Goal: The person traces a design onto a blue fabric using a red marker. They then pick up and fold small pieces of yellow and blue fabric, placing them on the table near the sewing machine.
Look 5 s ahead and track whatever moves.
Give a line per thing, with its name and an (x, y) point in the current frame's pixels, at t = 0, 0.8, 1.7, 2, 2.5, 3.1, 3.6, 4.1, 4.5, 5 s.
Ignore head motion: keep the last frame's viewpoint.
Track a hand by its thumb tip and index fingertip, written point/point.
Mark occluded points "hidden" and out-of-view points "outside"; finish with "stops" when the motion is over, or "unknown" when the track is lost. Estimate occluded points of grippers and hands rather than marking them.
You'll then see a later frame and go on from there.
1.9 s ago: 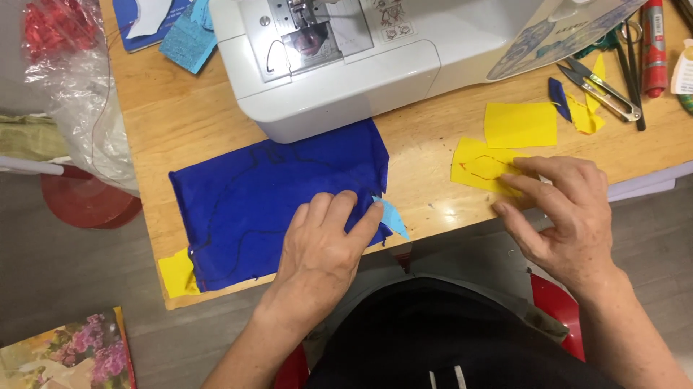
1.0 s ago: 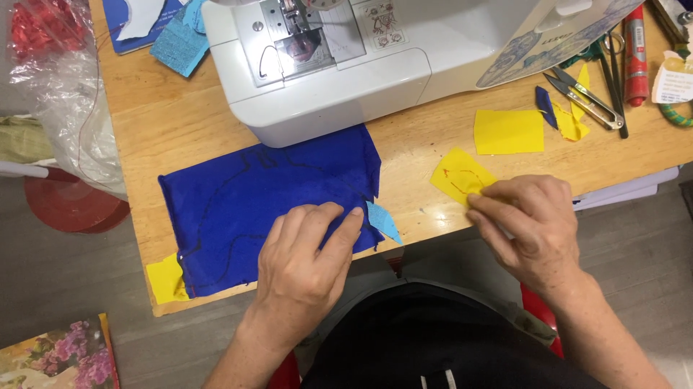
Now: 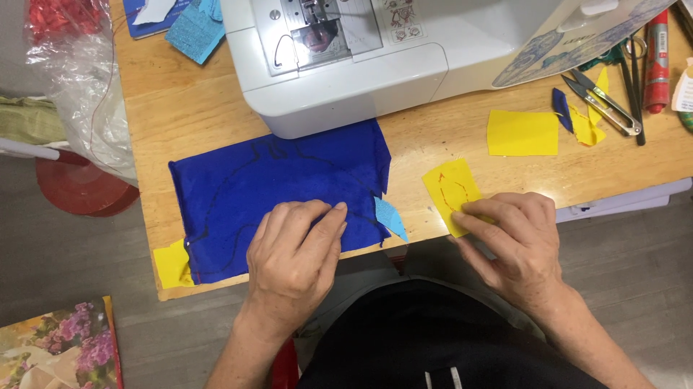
yellow fabric piece with red outline: (454, 194) (444, 194) (461, 206) (440, 217) (431, 184) (438, 165) (443, 162) stops
plain yellow fabric piece: (523, 133) (523, 133) (523, 133) (523, 133) (523, 133) (523, 133) (521, 135) (512, 149) (509, 162) (500, 174)
left hand: (337, 218)/(342, 207) (349, 218)/(354, 206) (358, 212)/(361, 203) (344, 210)/(349, 200) (346, 213)/(351, 203) (345, 214)/(348, 203) (340, 211)/(343, 201) (347, 205)/(346, 200) (390, 218)/(370, 200) (391, 219)/(368, 200)
right hand: (453, 231)/(458, 217) (469, 222)/(469, 214) (503, 200)/(494, 199) (481, 207)/(471, 206) (438, 237)/(430, 204) (440, 216)/(442, 183) (515, 163)/(531, 152) (524, 155)/(535, 148) (517, 171)/(537, 141) (517, 171)/(523, 173)

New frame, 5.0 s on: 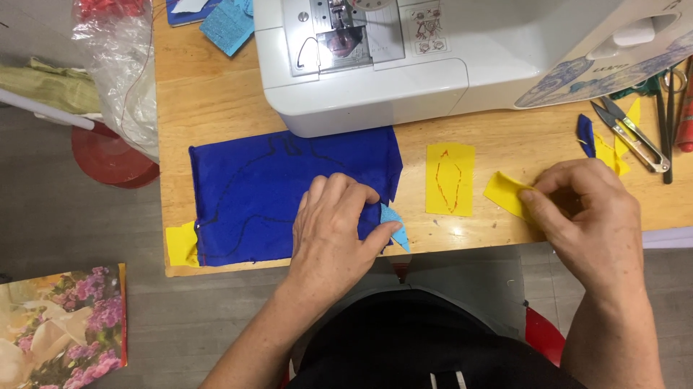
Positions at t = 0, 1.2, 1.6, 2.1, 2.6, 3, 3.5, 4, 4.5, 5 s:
yellow fabric piece with red outline: (449, 179) (449, 179) (449, 179) (449, 179) (449, 179) (457, 172) (447, 206) (447, 209) (466, 218) (466, 218)
plain yellow fabric piece: (511, 194) (462, 254) (486, 244) (561, 172) (577, 145) (577, 145) (577, 145) (577, 145) (573, 148) (556, 154)
left hand: (395, 226)/(374, 205) (395, 226)/(380, 208) (397, 226)/(384, 206) (396, 226)/(383, 210) (398, 226)/(385, 205) (400, 226)/(385, 203) (399, 226)/(384, 206) (412, 246)/(397, 225) (422, 250)/(416, 239) (418, 247)/(412, 247)
right hand: (530, 194)/(536, 197) (468, 255)/(457, 210) (497, 244)/(485, 203) (569, 171)/(566, 150) (494, 185)/(501, 175) (440, 220)/(450, 193) (450, 241)/(465, 230) (445, 251)/(452, 231) (540, 193)/(546, 183) (541, 184)/(553, 178)

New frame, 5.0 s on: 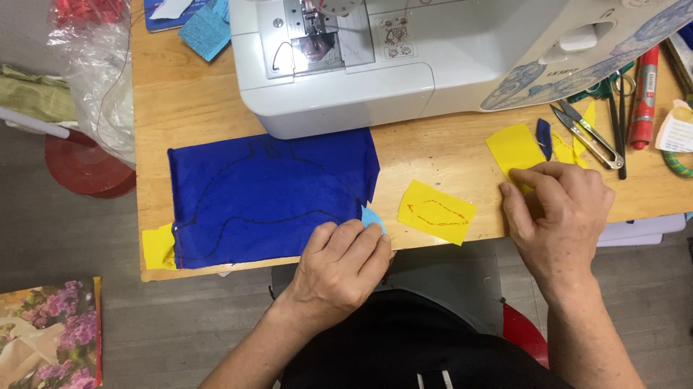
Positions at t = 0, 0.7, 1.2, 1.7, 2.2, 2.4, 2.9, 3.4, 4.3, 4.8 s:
yellow fabric piece with red outline: (436, 213) (436, 213) (436, 213) (436, 213) (451, 201) (444, 205) (407, 216) (405, 225) (413, 232) (412, 232)
plain yellow fabric piece: (516, 152) (513, 153) (534, 171) (512, 177) (507, 163) (514, 161) stops
small light blue leaf-shaped template: (372, 219) (415, 207) (500, 135) (514, 124) stops
left hand: (390, 242)/(384, 243) (432, 226)/(433, 231) (511, 157)/(506, 169) (474, 166)/(463, 168) (455, 225)/(460, 221) (446, 248)/(449, 238) (363, 254)/(356, 248) (356, 248)/(350, 246) (364, 255)/(347, 243) (353, 242)/(348, 244)
right hand: (505, 182)/(516, 176) (514, 184)/(517, 181) (521, 187)/(525, 187) (516, 206)/(527, 188) (517, 176)/(518, 173) (488, 217)/(486, 203) (402, 260)/(403, 233) (395, 255)/(400, 232) (420, 248)/(438, 226) (426, 249)/(435, 234)

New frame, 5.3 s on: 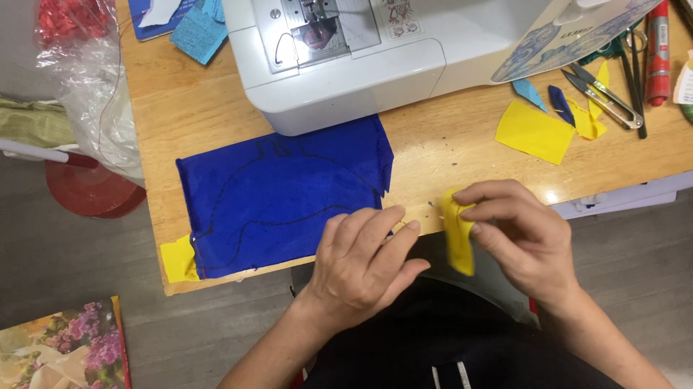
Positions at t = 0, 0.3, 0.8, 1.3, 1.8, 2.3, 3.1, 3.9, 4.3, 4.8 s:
yellow fabric piece with red outline: (458, 231) (453, 225) (442, 274) (402, 242) (451, 244) (443, 251) (428, 243) (435, 231) (439, 241) (400, 240)
left hand: (428, 255)/(413, 229) (438, 249)/(450, 246) (437, 270)/(436, 248) (407, 242)/(388, 219) (376, 245)/(372, 236) (380, 244)/(372, 238) (371, 231)/(366, 236) (380, 244)/(371, 239) (378, 242)/(373, 241) (435, 285)/(413, 217)
right hand: (471, 225)/(465, 218) (455, 209)/(452, 204) (435, 247)/(430, 227) (437, 241)/(427, 239) (470, 237)/(454, 233) (468, 238)/(460, 240) (455, 228)/(427, 223) (469, 219)/(440, 220) (469, 230)/(443, 231) (499, 282)/(415, 240)

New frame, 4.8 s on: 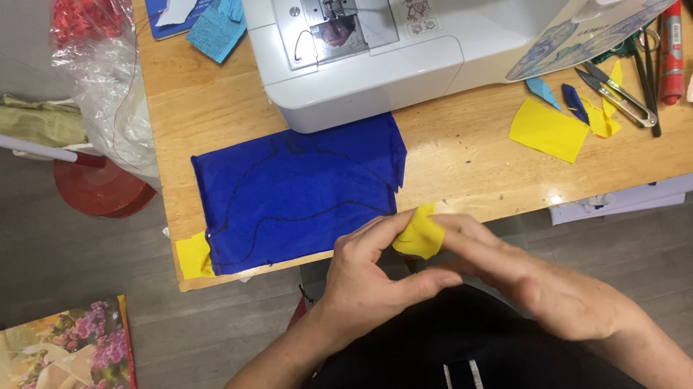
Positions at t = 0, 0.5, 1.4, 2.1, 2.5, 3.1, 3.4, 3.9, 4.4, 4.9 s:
yellow fabric piece with red outline: (419, 233) (419, 235) (452, 230) (439, 266) (433, 267) (433, 262) (395, 229) (366, 207) (366, 204) (364, 210)
large dark blue fabric with traced design: (299, 193) (299, 193) (299, 193) (299, 193) (302, 188) (300, 186) (295, 184) (285, 168) (279, 166) (280, 172)
left hand: (454, 278)/(431, 212) (407, 232)/(443, 221) (394, 239)/(388, 224) (379, 223)/(379, 227) (391, 221)/(389, 230) (356, 192)/(358, 193) (344, 180)/(347, 183) (333, 167)/(341, 169) (319, 160)/(325, 163) (307, 156)/(306, 158)
right hand: (523, 272)/(432, 234) (473, 238)/(466, 197) (464, 226)/(486, 222) (456, 264)/(449, 259) (446, 264)/(451, 272) (444, 254)/(443, 255) (403, 225)/(395, 202) (364, 200)/(361, 201) (371, 198)/(362, 200) (363, 207)/(349, 197)

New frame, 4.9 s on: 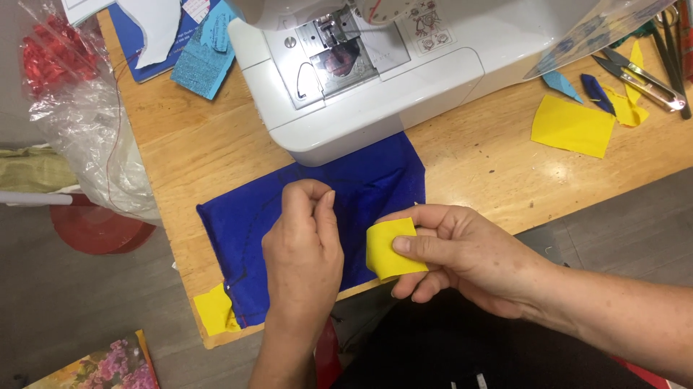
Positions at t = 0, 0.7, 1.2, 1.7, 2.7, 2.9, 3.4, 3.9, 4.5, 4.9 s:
yellow fabric piece with red outline: (394, 247) (406, 273) (400, 245) (404, 232) stops
large dark blue fabric with traced design: (298, 218) (318, 210) stops
left hand: (325, 199)/(324, 200) (402, 258)/(406, 226) (394, 233)/(394, 240) (394, 220)/(391, 227) (395, 215)/(382, 222) (395, 215)/(383, 224) (394, 216)/(382, 223) (395, 215)/(381, 223) (401, 220)/(379, 220) (405, 223)/(378, 220)
right hand: (394, 247)/(374, 232) (410, 272)/(390, 266) (446, 310)/(409, 275) (454, 304)/(412, 255) (458, 301)/(415, 248) (464, 313)/(449, 310) (423, 301)/(418, 260) (424, 295)/(418, 253) (413, 289)/(420, 248) (419, 288)/(424, 244)

